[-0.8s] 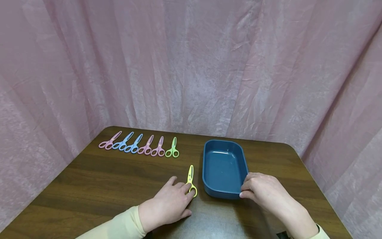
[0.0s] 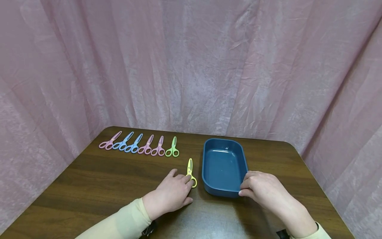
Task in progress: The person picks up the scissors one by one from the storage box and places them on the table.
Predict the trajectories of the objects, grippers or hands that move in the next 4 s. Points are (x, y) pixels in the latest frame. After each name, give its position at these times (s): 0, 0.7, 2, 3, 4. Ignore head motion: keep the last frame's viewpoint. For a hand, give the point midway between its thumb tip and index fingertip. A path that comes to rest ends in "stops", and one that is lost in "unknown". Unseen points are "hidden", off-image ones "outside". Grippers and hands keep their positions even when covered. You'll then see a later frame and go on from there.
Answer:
yellow scissors: (190, 173) (189, 163) (187, 151) stops
left hand: (190, 191) (191, 178) (189, 164) stops

